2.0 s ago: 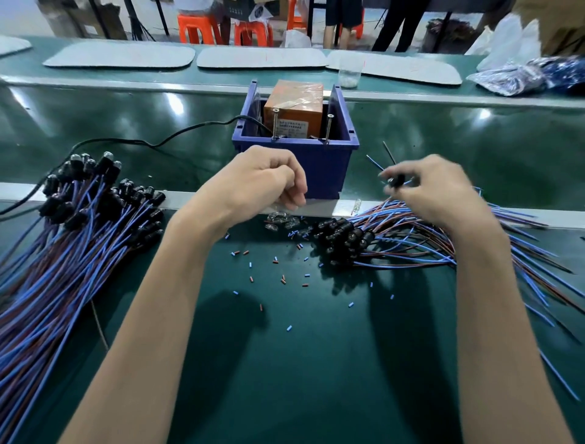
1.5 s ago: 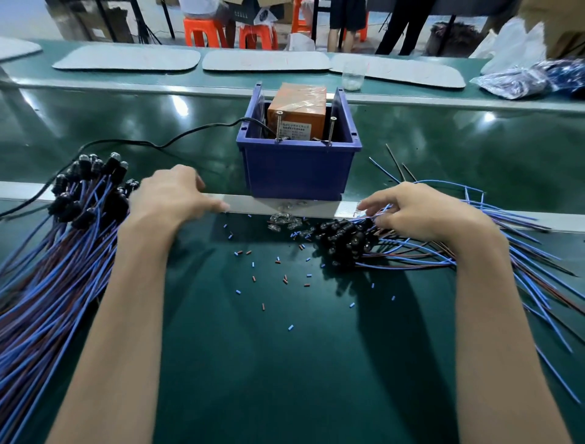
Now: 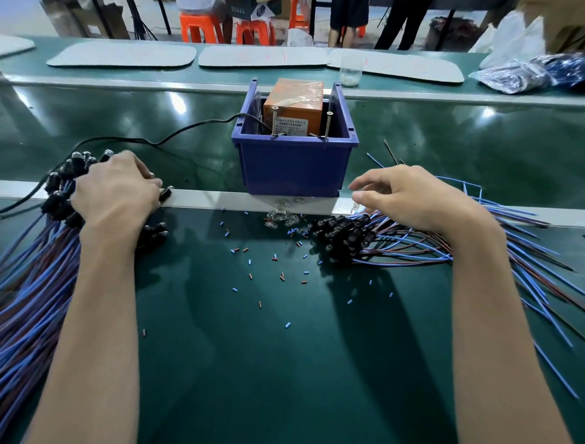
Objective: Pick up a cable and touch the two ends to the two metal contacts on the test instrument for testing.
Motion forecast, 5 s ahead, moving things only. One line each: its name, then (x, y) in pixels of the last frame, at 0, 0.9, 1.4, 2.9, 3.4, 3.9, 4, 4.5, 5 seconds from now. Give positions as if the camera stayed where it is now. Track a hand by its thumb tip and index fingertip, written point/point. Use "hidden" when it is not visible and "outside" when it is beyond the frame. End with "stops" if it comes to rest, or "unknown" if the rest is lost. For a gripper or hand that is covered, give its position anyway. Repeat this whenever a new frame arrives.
blue and brown cable with black bulb socket: (91, 261) (155, 197) (235, 182) (355, 208) (356, 252) (353, 250) (353, 251) (346, 249) (335, 247)
left hand: (161, 182)/(149, 175) (252, 80)/(230, 71) (373, 118)/(380, 100) (252, 102)/(266, 129) (333, 174)/(318, 205) (336, 162)/(327, 191) (334, 161)/(334, 181) (329, 153)/(333, 178) (325, 154)/(324, 184)
right hand: (351, 192)/(344, 191) (324, 166)/(314, 146) (327, 138)/(315, 112) (421, 97)/(412, 110) (355, 143)/(357, 144) (356, 144)/(359, 150) (352, 145)/(355, 151) (340, 151)/(344, 157) (334, 155)/(339, 169)

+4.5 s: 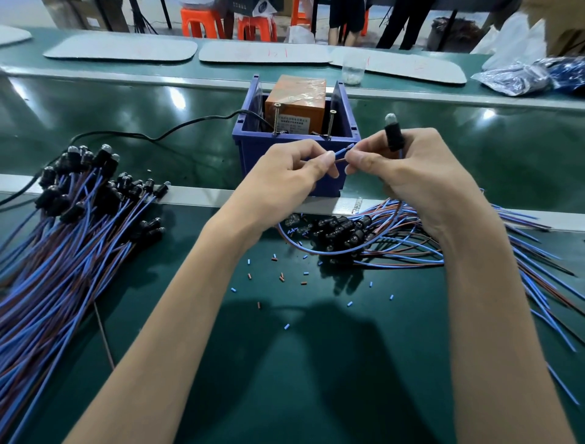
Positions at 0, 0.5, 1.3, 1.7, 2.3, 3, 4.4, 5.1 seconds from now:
blue and brown cable with black bulb socket: (347, 251) (336, 248) (331, 248) (332, 250) (331, 247) (319, 244) (334, 248) (339, 247)
left hand: (332, 152)/(336, 178) (328, 152)/(326, 183) (315, 148)/(315, 175) (325, 151)/(324, 180) (328, 149)/(325, 178) (320, 149)/(316, 179) (308, 128)/(311, 127) (299, 110)/(296, 117)
right hand: (344, 150)/(348, 156) (337, 154)/(342, 168) (333, 143)/(331, 150) (331, 146)/(332, 153) (333, 143)/(340, 155) (331, 153)/(334, 165) (323, 128)/(315, 140) (328, 123)/(334, 137)

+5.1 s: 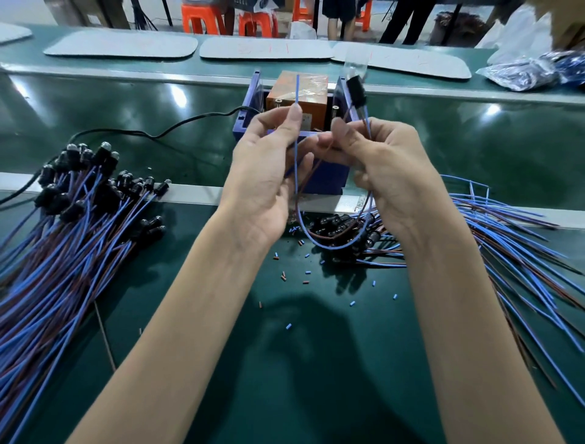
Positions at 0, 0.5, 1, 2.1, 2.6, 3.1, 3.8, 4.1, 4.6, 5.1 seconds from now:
blue and brown cable with black bulb socket: (340, 247) (355, 236) (346, 242) (344, 223) (344, 219) (341, 215) (341, 212) (341, 212) (340, 214) (326, 231)
left hand: (299, 107)/(296, 113) (284, 143)/(301, 119) (284, 159)/(293, 147) (250, 155)/(254, 126) (246, 162)/(260, 135) (236, 160)/(257, 141) (233, 154)/(256, 137) (236, 154)/(260, 138) (239, 155)/(263, 140) (259, 157)/(281, 148)
right hand: (329, 119)/(335, 134) (373, 115)/(372, 116) (354, 153)/(345, 138) (356, 148)/(347, 135) (358, 148)/(348, 135) (355, 147)/(347, 138) (362, 153)/(351, 141) (360, 152)/(350, 140) (361, 153)/(347, 142) (352, 137)/(340, 139)

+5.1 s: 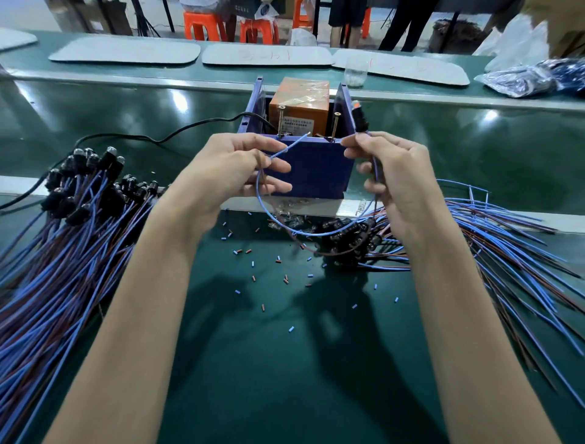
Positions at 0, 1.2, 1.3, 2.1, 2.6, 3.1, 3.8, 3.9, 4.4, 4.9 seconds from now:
blue and brown cable with black bulb socket: (329, 233) (464, 162) (460, 223) hidden hidden hidden hidden hidden hidden hidden
blue and brown cable with black bulb socket: hidden hidden hidden hidden (103, 268) (112, 267) (210, 228) (231, 195) (342, 152) (378, 225)
left hand: (264, 161)/(286, 152) (292, 154)/(303, 177) (292, 155)/(303, 178) (191, 212)/(178, 197) (176, 210)/(165, 193) (181, 188)/(168, 180) (335, 119)/(340, 130) (315, 116)/(346, 157) (210, 169)/(224, 141) (341, 145)/(339, 182)
right hand: (354, 142)/(343, 144) (417, 147)/(406, 133) (383, 204)/(369, 198) (365, 210)/(356, 209) (362, 208)/(357, 208) (362, 203)/(358, 207) (361, 112)/(348, 113) (357, 118)/(353, 105) (418, 80)/(400, 113) (457, 88)/(447, 106)

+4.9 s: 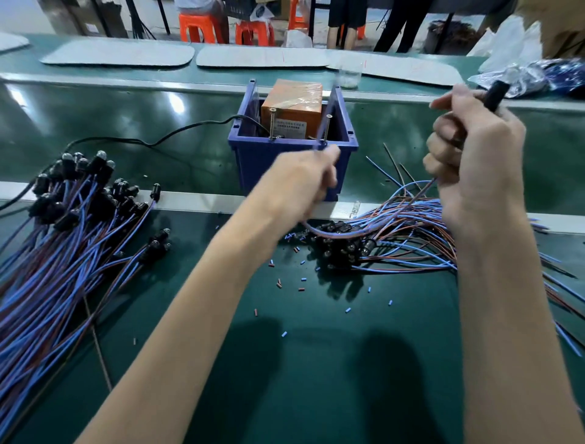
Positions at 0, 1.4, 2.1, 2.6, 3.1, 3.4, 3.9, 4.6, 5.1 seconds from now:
blue and brown cable with black bulb socket: (370, 229) (354, 256) (351, 257) (343, 255) (338, 248) (342, 247) (344, 239) (335, 248) (332, 250)
left hand: (332, 148)/(330, 186) (341, 149)/(338, 181) (333, 140)/(338, 170) (327, 134)/(332, 165) (328, 145)/(326, 175) (324, 152)/(313, 178) (317, 140)/(309, 172) (316, 133)/(314, 167) (330, 145)/(324, 175)
right hand: (448, 90)/(438, 108) (352, 147)/(357, 151) (341, 143)/(341, 155) (334, 138)/(335, 148) (333, 146)/(335, 161) (335, 154)/(334, 161) (359, 125)/(358, 132) (331, 158)/(332, 154) (324, 147)/(327, 151)

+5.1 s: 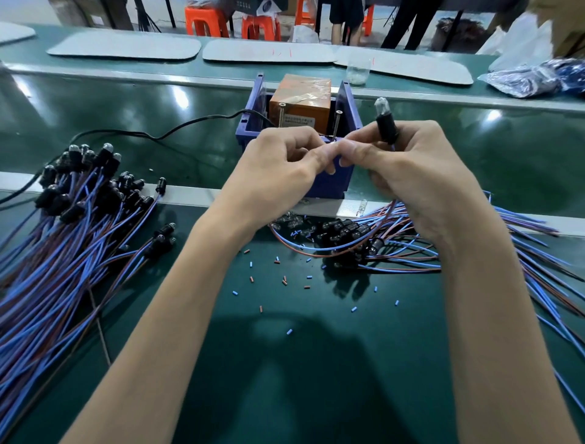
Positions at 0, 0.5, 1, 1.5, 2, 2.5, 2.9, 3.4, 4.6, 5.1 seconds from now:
blue and brown cable with black bulb socket: (340, 249) (341, 243) (336, 241) (339, 217) (325, 244) (339, 225) (338, 243) (343, 248) (357, 229) (355, 225)
left hand: (340, 142)/(334, 173) (336, 144)/(330, 175) (328, 143)/(324, 172) (283, 112)/(286, 145) (292, 106)/(301, 140) (294, 118)/(313, 121) (322, 108)/(324, 104) (324, 107)/(327, 105) (292, 159)/(298, 130) (245, 137)/(260, 132)
right hand: (335, 144)/(337, 148) (334, 143)/(334, 156) (328, 142)/(326, 154) (375, 126)/(374, 137) (341, 135)/(325, 131) (422, 79)/(369, 105) (330, 106)/(310, 148) (317, 157)/(325, 159) (372, 148)/(364, 138) (368, 148)/(359, 139)

